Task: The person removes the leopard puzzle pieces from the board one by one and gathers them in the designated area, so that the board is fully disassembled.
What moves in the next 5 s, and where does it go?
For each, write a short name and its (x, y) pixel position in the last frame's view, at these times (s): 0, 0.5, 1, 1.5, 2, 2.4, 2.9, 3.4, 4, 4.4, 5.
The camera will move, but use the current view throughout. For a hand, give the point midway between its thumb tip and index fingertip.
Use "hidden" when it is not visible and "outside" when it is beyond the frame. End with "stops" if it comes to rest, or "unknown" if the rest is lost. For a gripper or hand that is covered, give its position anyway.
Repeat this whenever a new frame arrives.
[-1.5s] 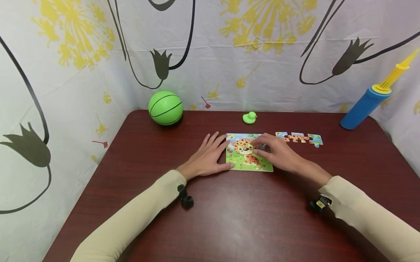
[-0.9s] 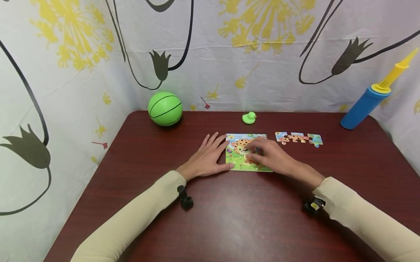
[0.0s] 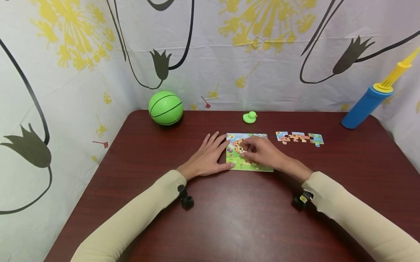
puzzle piece with leopard cheek and flowers: (234, 151) (234, 151) (234, 151) (234, 150) (235, 149) (236, 148) (251, 149) (264, 149) (275, 148) (279, 148) (284, 147)
right hand: (244, 151) (243, 152) (244, 151) (244, 150) (244, 148) (247, 146) (261, 147) (274, 146) (285, 144) (289, 144) (295, 144)

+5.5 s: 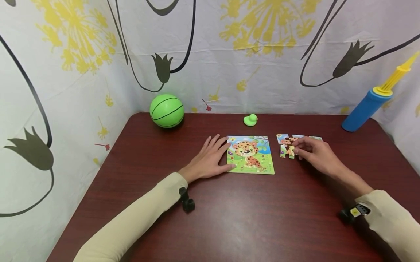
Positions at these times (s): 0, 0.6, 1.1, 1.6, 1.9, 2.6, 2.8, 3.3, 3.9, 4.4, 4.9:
right hand: (298, 148) (296, 147) (293, 150) (293, 150) (292, 150) (293, 149) (293, 149) (293, 148) (277, 147) (264, 150) (256, 153)

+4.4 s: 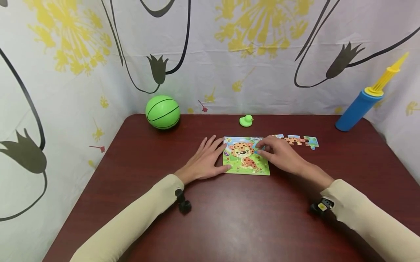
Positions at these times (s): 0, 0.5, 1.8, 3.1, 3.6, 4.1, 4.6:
puzzle piece with leopard face: (245, 154) (245, 154) (245, 154) (246, 153) (246, 152) (256, 148) (272, 145)
right hand: (261, 151) (253, 153) (251, 155) (253, 152) (253, 149) (265, 144) (279, 141)

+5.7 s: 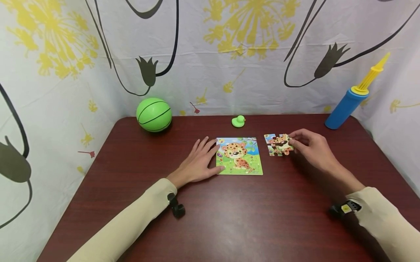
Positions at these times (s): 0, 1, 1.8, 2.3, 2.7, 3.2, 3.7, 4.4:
right hand: (293, 139) (298, 144) (298, 144) (298, 145) (296, 145) (295, 149) stops

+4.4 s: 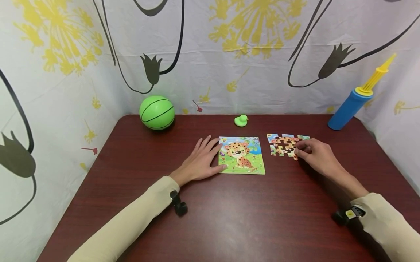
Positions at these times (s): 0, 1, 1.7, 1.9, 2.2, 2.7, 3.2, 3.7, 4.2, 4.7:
right hand: (298, 150) (275, 150) (260, 156) (259, 157) (258, 156) (258, 157) (258, 156) (258, 155) (261, 151) (256, 153)

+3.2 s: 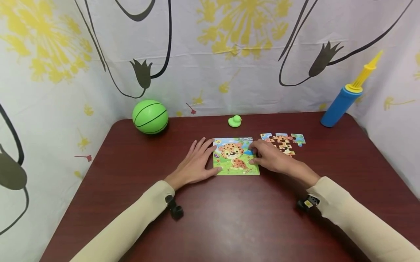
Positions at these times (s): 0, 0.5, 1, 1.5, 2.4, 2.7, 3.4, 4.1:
puzzle piece with grass and pond: (249, 155) (249, 155) (249, 153) (246, 154) (264, 149) (275, 149) (289, 150) (300, 150)
right hand: (252, 156) (252, 155) (254, 151) (250, 153) (269, 147) (280, 146) (295, 146) (306, 145)

